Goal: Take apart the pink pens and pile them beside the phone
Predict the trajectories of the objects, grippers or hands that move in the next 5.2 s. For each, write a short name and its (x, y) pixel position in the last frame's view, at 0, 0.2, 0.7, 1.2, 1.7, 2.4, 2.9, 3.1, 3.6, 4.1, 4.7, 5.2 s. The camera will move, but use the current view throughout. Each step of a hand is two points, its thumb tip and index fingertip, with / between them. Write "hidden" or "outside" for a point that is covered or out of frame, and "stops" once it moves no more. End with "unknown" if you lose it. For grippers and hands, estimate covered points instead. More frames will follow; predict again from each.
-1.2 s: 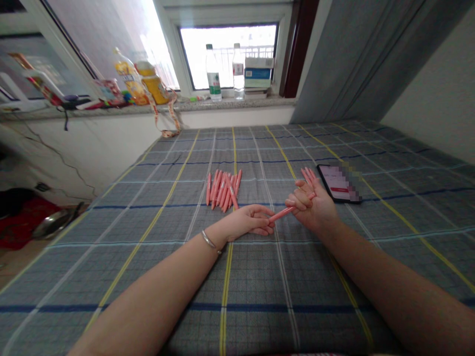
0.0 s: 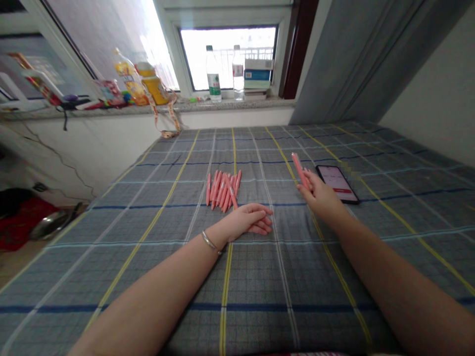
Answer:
pink pen: (301, 172) (306, 176) (305, 181) stops
pink pen: (232, 194) (232, 194) (232, 194) (232, 194) (229, 184) (260, 215) (265, 212) (269, 213) (268, 213) (268, 213) (268, 217) (267, 210)
left hand: (268, 214)/(271, 215) (268, 214)/(271, 215) (268, 214)/(271, 215) (266, 216)/(272, 218) (244, 203)/(249, 201) (261, 216)/(266, 209) (261, 213)/(262, 211) (264, 216)/(268, 210) (266, 217)/(262, 213) (263, 216)/(262, 212) (269, 219)/(257, 221) (262, 211)/(247, 213)
right hand: (299, 186)/(298, 176) (313, 185)/(316, 178) (305, 191)/(308, 179) (302, 190)/(305, 183) (287, 202)/(283, 195) (285, 208)/(280, 203) (284, 209)/(279, 203) (279, 207)/(274, 206) (273, 218)/(267, 218) (270, 216)/(275, 220) (271, 221)/(276, 221) (275, 212)/(274, 213)

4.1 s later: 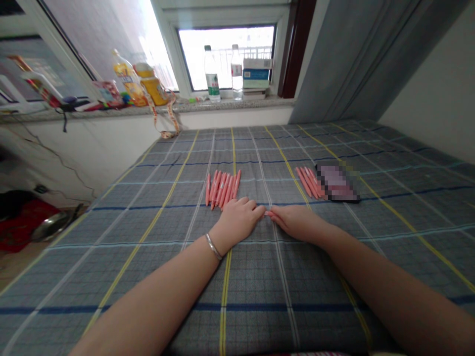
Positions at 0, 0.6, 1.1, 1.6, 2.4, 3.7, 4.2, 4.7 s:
left hand: (262, 216)/(262, 212) (268, 218)/(256, 221) (262, 211)/(247, 213) stops

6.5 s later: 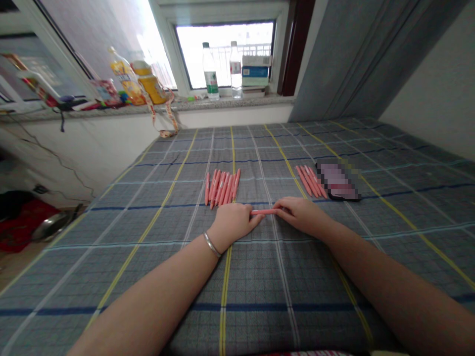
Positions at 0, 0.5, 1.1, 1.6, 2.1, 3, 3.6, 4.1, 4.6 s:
pink pen: (263, 212) (263, 213) (263, 212) (263, 212) (262, 211) (254, 214) stops
pink pen barrel: hidden hidden hidden hidden hidden (283, 211) (287, 193) (282, 197) (282, 197)
right hand: (274, 211)/(274, 214) (277, 217)/(277, 213) (273, 214)/(273, 214) (277, 217)/(276, 213) (277, 206)/(280, 206) (286, 194)/(288, 199) (289, 195)/(284, 193) (285, 195)/(281, 191) (285, 208)/(284, 210)

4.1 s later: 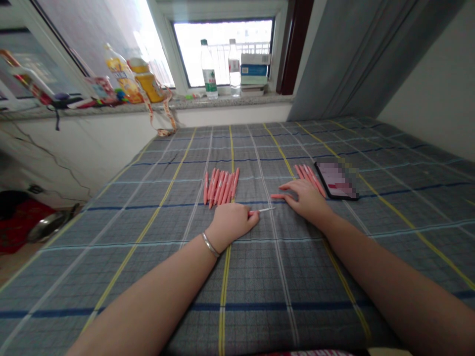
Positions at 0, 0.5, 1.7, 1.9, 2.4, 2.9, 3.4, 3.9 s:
pink pen: (252, 213) (253, 213) (255, 207) (255, 201) (255, 196) (262, 201) (281, 211) (285, 214)
white pen refill: (266, 210) (268, 210) (273, 207) (276, 204) (277, 204) (286, 206) stops
left hand: (258, 212)/(244, 217) (258, 212)/(245, 217) (262, 209)/(254, 211) (255, 205)/(254, 204) (249, 206)/(254, 201) (256, 207)/(259, 201) (272, 214)/(272, 210) (280, 218)/(273, 214)
right hand: (284, 195)/(280, 190) (284, 207)/(283, 209) (287, 205)/(287, 207) (292, 204)/(294, 205) (290, 204)/(288, 205) (293, 200)/(292, 199) (294, 194)/(293, 196) (295, 199)/(292, 199)

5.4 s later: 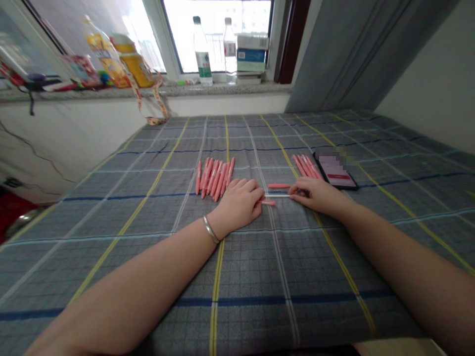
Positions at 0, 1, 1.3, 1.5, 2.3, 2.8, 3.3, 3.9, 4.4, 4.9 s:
pink pen: (268, 202) (258, 188) (262, 193) (265, 195) (258, 196) (257, 196) (257, 196) (260, 196) (260, 196) (256, 196)
white pen refill: (278, 196) (278, 188) (276, 191) (274, 193) (268, 195) stops
left hand: (263, 203)/(261, 200) (254, 193)/(260, 191) (266, 199)/(264, 192) (268, 202)/(267, 191) (262, 198)/(255, 198) (260, 198)/(254, 198) (259, 198)/(254, 199) (264, 200)/(259, 200) (262, 199)/(259, 199) (260, 197)/(256, 198)
right hand: (292, 196)/(291, 197) (294, 189)/(292, 189) (289, 190)/(284, 189) (282, 194)/(277, 192) (279, 196)/(274, 186) (279, 194)/(279, 194) (282, 195)/(280, 195) (280, 193)/(277, 194) (276, 199)/(271, 179) (280, 195)/(279, 195)

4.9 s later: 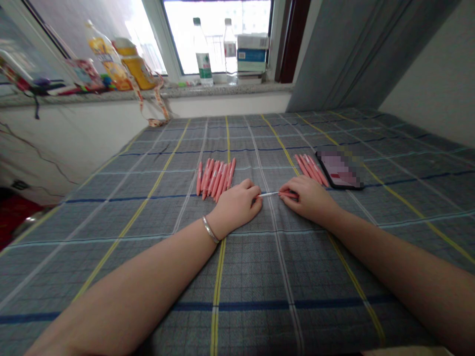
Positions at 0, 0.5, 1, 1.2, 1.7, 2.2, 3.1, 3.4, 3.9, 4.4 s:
pink pen: (258, 197) (258, 197) (261, 197) (265, 196) (271, 199) stops
pink pen barrel: (287, 194) (286, 194) (284, 194) (282, 195) (282, 197) (280, 197) stops
left hand: (262, 198)/(258, 199) (261, 199)/(258, 200) (264, 199)/(262, 198) (267, 198)/(264, 197) (271, 205)/(264, 200) (266, 201)/(257, 201) stops
right hand: (283, 195)/(282, 195) (284, 198)/(280, 196) (284, 198)/(277, 194) (281, 199)/(280, 197) (278, 202)/(279, 199) (282, 202)/(280, 197) (283, 205)/(279, 197) (282, 203)/(280, 199) stops

